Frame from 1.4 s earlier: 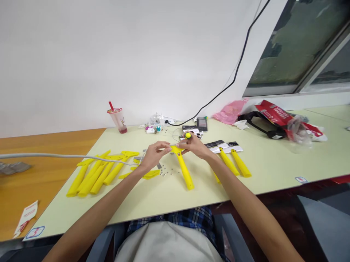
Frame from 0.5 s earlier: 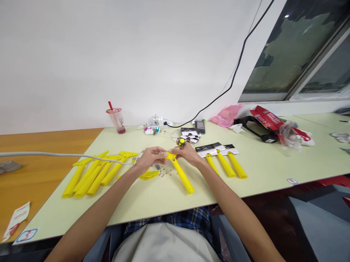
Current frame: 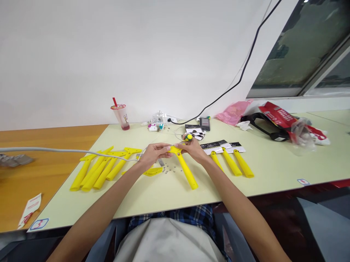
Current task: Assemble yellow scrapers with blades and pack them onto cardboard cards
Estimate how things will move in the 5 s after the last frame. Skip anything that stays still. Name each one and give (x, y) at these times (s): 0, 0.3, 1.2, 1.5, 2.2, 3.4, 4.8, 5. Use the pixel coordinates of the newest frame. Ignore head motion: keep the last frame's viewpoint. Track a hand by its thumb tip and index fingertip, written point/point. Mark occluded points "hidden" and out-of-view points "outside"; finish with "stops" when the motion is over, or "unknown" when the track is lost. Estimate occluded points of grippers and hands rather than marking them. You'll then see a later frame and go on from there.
yellow scraper with blade: (184, 165) (185, 166) (185, 158) (186, 158) (185, 160) (180, 163) (180, 135) (179, 134)
green and yellow screwdriver: (188, 138) (188, 139) (196, 135) (196, 135) (192, 137) (190, 138) (204, 130) (204, 131)
left hand: (172, 148)/(172, 146) (173, 147)/(172, 146) (181, 167)/(178, 168) (179, 163)/(177, 163) (174, 151)/(171, 152) (183, 147)/(179, 143) (178, 145)/(190, 131) (177, 143)/(189, 131)
right hand: (174, 147)/(184, 140) (174, 147)/(183, 139) (181, 141)/(190, 135) (181, 141)/(191, 135) (178, 143)/(188, 138) (180, 144)/(186, 139) (193, 130)/(200, 129) (192, 131)/(199, 129)

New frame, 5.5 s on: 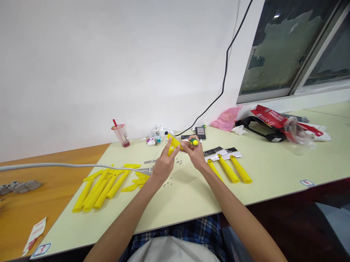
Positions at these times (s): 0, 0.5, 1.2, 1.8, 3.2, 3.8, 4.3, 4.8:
yellow scraper with blade: (171, 147) (163, 157) (142, 161) (150, 169) (158, 177) stops
green and yellow screwdriver: (193, 143) (195, 144) (191, 146) (180, 153) stops
left hand: (170, 156)/(180, 145) (168, 151)/(166, 140) (147, 158)/(146, 144) (154, 163)/(153, 153) (163, 172)/(166, 161) (162, 171)/(164, 162) stops
right hand: (180, 144)/(190, 142) (187, 138)/(191, 141) (193, 136)/(189, 144) (176, 149)/(184, 147) (181, 144)/(187, 145) (179, 146)/(186, 146) (178, 146)/(185, 146) (181, 143)/(186, 146)

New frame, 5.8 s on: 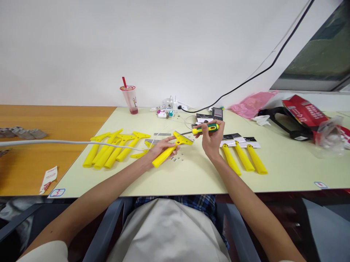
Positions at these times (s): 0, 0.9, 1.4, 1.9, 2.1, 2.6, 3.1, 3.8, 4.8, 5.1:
green and yellow screwdriver: (201, 130) (193, 129) (183, 122) (186, 122) stops
left hand: (176, 145)/(177, 136) (177, 147)/(177, 138) (173, 144)/(171, 136) (173, 143)/(170, 134) stops
right hand: (204, 123)/(211, 124) (192, 129)/(197, 121) (182, 124)/(186, 109) (185, 123)/(195, 106) (187, 122)/(196, 106) (187, 122)/(195, 106) (187, 121)/(198, 106) (185, 122)/(195, 107) (186, 123)/(194, 109) (184, 123)/(193, 110)

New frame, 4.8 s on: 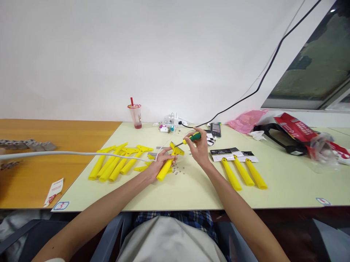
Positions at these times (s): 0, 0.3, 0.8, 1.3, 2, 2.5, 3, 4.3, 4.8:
yellow scraper with blade: (168, 162) (167, 161) (167, 161) (168, 162) (170, 127) (173, 129) (167, 142) (166, 153) (165, 153)
green and yellow screwdriver: (189, 139) (188, 139) (187, 139) (189, 140) (220, 130) (217, 131) (219, 129) (203, 134) (195, 143)
left hand: (175, 157)/(172, 147) (175, 156)/(171, 147) (175, 156)/(170, 148) (177, 156)/(172, 148) (173, 125)/(173, 106) (177, 131)/(179, 107) (173, 140)/(172, 129) (171, 149)/(172, 137) (171, 148)/(170, 137)
right hand: (187, 138)/(193, 126) (186, 138)/(193, 126) (183, 139)/(190, 131) (182, 139)/(193, 134) (219, 134)/(218, 131) (217, 135)/(214, 133) (217, 132)/(216, 130) (190, 130)/(192, 132) (183, 140)/(185, 141)

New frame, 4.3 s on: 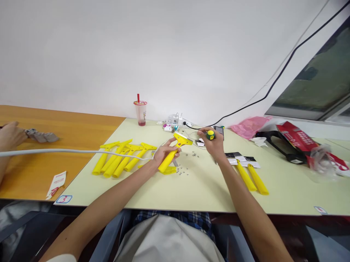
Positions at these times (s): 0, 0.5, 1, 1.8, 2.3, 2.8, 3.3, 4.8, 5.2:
yellow scraper with blade: (172, 153) (171, 153) (172, 155) (173, 154) (172, 155) (174, 159) stops
green and yellow screwdriver: (211, 136) (202, 145) (200, 145) (200, 148) (204, 144) (204, 135) (201, 137) (197, 140) (199, 140)
left hand: (178, 149)/(178, 137) (179, 148)/(176, 137) (179, 152)/(178, 140) (179, 152)/(180, 139) (178, 149)/(176, 141) (181, 154)/(179, 147) (182, 155)/(179, 146) (180, 154)/(177, 146) (180, 154)/(177, 145)
right hand: (199, 131)/(199, 133) (191, 141)/(192, 142) (187, 144)/(191, 146) (186, 146)/(192, 145) (197, 135)/(201, 139) (205, 134)/(212, 122) (202, 136)/(207, 123) (194, 141)/(201, 126) (195, 140)/(205, 125)

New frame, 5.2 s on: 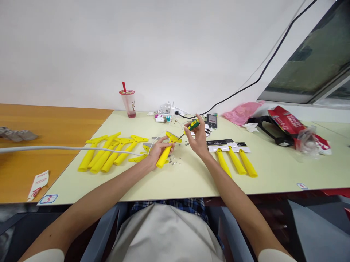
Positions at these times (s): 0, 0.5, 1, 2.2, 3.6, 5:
yellow scraper with blade: (166, 150) (164, 148) (163, 147) (161, 147) (162, 146) (155, 135)
green and yellow screwdriver: (190, 128) (190, 127) (190, 129) (187, 131) (188, 129) (223, 112)
left hand: (172, 144)/(168, 136) (171, 143)/(167, 134) (168, 141)/(164, 131) (167, 139)/(161, 130) (169, 140)/(164, 131) (161, 131)/(158, 118)
right hand: (186, 129)/(196, 112) (187, 128)/(198, 112) (186, 128)/(194, 116) (184, 128)/(190, 122) (186, 127)/(193, 122) (222, 103)/(228, 110)

